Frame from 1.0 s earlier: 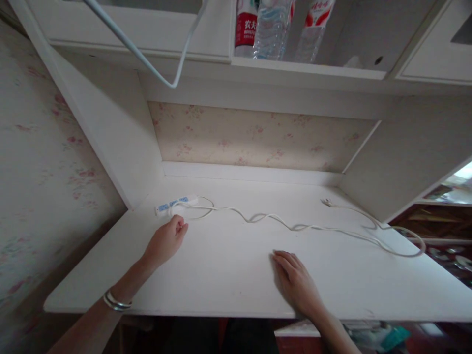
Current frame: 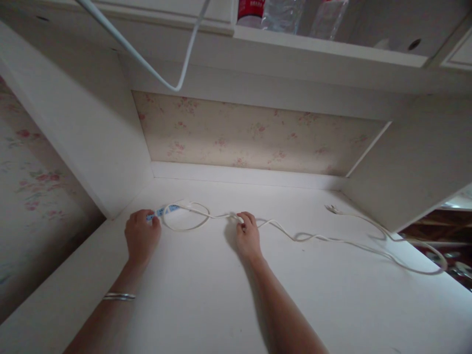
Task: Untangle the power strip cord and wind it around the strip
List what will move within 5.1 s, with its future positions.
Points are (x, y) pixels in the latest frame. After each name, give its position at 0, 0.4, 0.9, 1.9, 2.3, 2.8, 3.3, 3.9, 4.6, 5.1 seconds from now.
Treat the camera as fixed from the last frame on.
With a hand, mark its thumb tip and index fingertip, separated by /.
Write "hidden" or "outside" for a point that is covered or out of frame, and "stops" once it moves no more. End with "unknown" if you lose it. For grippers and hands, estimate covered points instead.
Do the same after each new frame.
white power strip with blue sockets and cord: (157, 213) (163, 220) (136, 212) (216, 251) (193, 238) (210, 269) (204, 246) (183, 235) (204, 257) (204, 256)
left hand: (156, 216)/(154, 212) (176, 221)/(165, 212) (140, 206)/(147, 213) (212, 264)/(218, 236) (193, 245)/(205, 225) (206, 273)/(224, 259) (202, 247)/(207, 233) (187, 240)/(196, 215) (214, 272)/(224, 245) (218, 273)/(219, 241)
right hand: (241, 226)/(236, 216) (238, 228)/(238, 216) (250, 225)/(263, 218) (211, 247)/(207, 237) (207, 259)/(215, 259) (231, 232)/(236, 247) (231, 226)/(226, 241) (215, 254)/(212, 256) (215, 268)/(221, 248) (220, 254)/(228, 242)

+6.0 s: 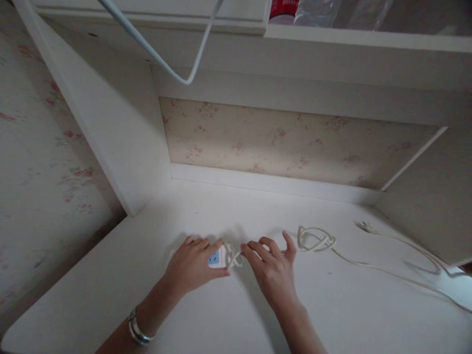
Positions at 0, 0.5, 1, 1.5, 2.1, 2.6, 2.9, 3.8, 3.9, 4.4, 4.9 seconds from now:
white power strip with blue sockets and cord: (208, 257) (220, 282) (205, 243) (210, 248) (209, 251) (210, 259) (211, 258) (218, 276) (219, 272) (208, 241) (207, 238)
left hand: (228, 275)/(225, 243) (235, 317)/(230, 274) (217, 254)/(208, 225) (223, 259)/(220, 225) (223, 260)/(221, 232) (222, 270)/(225, 237) (219, 265)/(224, 235) (231, 296)/(233, 260) (229, 286)/(230, 252) (216, 246)/(213, 220) (215, 241)/(209, 219)
right hand: (250, 254)/(240, 248) (236, 260)/(231, 245) (230, 259)/(231, 261) (227, 272)/(232, 273) (230, 276)/(230, 272) (237, 294)/(238, 295) (241, 285)/(252, 294) (247, 222)/(251, 244) (249, 224)/(250, 246) (233, 242)/(233, 249) (233, 250)/(231, 249)

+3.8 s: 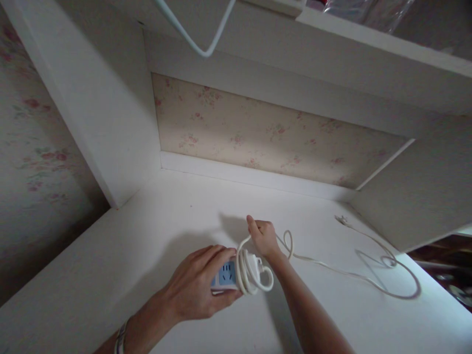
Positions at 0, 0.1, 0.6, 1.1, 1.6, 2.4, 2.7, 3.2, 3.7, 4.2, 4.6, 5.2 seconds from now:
white power strip with blue sockets and cord: (224, 272) (226, 269) (210, 236) (207, 233) (221, 264) (232, 275) (228, 259) (206, 232) (214, 242) (234, 287) (237, 289) (219, 246)
left hand: (238, 291)/(239, 256) (236, 282)/(236, 248) (219, 242)/(215, 215) (216, 236)/(209, 214) (230, 274)/(235, 246) (225, 290)/(240, 262) (223, 272)/(232, 239) (209, 238)/(207, 216) (217, 251)/(221, 225) (233, 300)/(241, 277) (244, 319)/(247, 278) (226, 256)/(221, 228)
right hand: (248, 217)/(250, 238) (249, 219)/(248, 240) (233, 236)/(231, 244) (233, 245)/(231, 244) (252, 237)/(247, 239) (246, 238)/(242, 234) (238, 240)/(238, 241) (227, 253)/(232, 254) (231, 257)/(235, 250) (237, 259)/(246, 265) (243, 237)/(256, 255) (233, 249)/(236, 254)

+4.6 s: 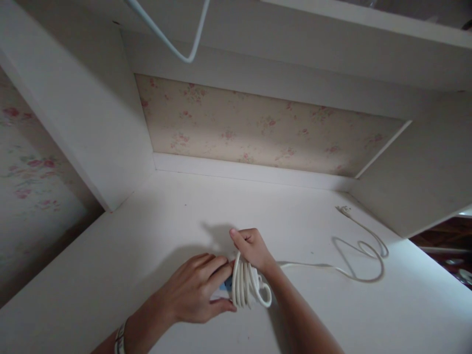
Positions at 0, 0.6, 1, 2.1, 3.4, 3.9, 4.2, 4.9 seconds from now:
white power strip with blue sockets and cord: (226, 282) (207, 241) (202, 233) (223, 272) (207, 246) (223, 274) (228, 280) (206, 234)
left hand: (233, 311)/(236, 271) (214, 251)/(208, 223) (206, 244)/(205, 215) (224, 292)/(233, 259) (209, 256)/(211, 237) (220, 289)/(229, 264) (232, 306)/(233, 266) (213, 245)/(202, 220)
right hand: (231, 231)/(246, 248) (225, 244)/(229, 249) (217, 251)/(225, 254) (229, 242)/(241, 259) (226, 255)/(231, 250) (229, 256)/(231, 242) (233, 234)/(233, 242) (226, 241)/(232, 248)

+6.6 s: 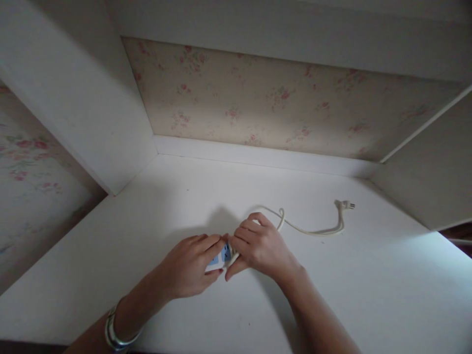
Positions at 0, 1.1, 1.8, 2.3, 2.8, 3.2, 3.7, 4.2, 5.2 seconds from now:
white power strip with blue sockets and cord: (224, 255) (241, 285) (225, 253) (209, 219) (200, 204) (217, 219) (242, 277) (217, 228) (246, 280)
left hand: (217, 268)/(229, 244) (234, 308)/(229, 263) (222, 276)/(209, 235) (207, 233)/(190, 216) (201, 216)/(188, 208) (213, 231)/(207, 214) (233, 295)/(234, 259) (214, 244)/(206, 220) (237, 291)/(238, 260)
right hand: (223, 274)/(235, 246) (246, 228)/(254, 245) (254, 205)/(260, 230) (243, 215)/(245, 234) (229, 234)/(231, 233) (238, 228)/(240, 226) (251, 214)/(260, 225) (238, 228)/(244, 232) (249, 217)/(251, 225)

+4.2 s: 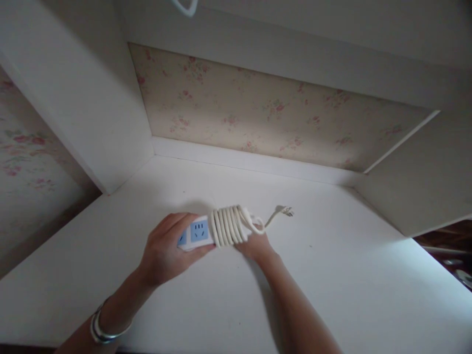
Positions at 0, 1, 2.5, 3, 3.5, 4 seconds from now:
white power strip with blue sockets and cord: (212, 228) (238, 278) (211, 220) (220, 227) (222, 235) (225, 236)
left hand: (209, 243)/(202, 220) (229, 289)/(231, 260) (209, 234)/(212, 215) (213, 241)/(216, 225) (219, 252)/(214, 249) (221, 253)/(219, 255)
right hand: (231, 230)/(237, 234) (243, 219)/(245, 227) (210, 282)/(200, 253) (225, 241)/(225, 253) (223, 225)/(227, 236) (220, 227)/(225, 236)

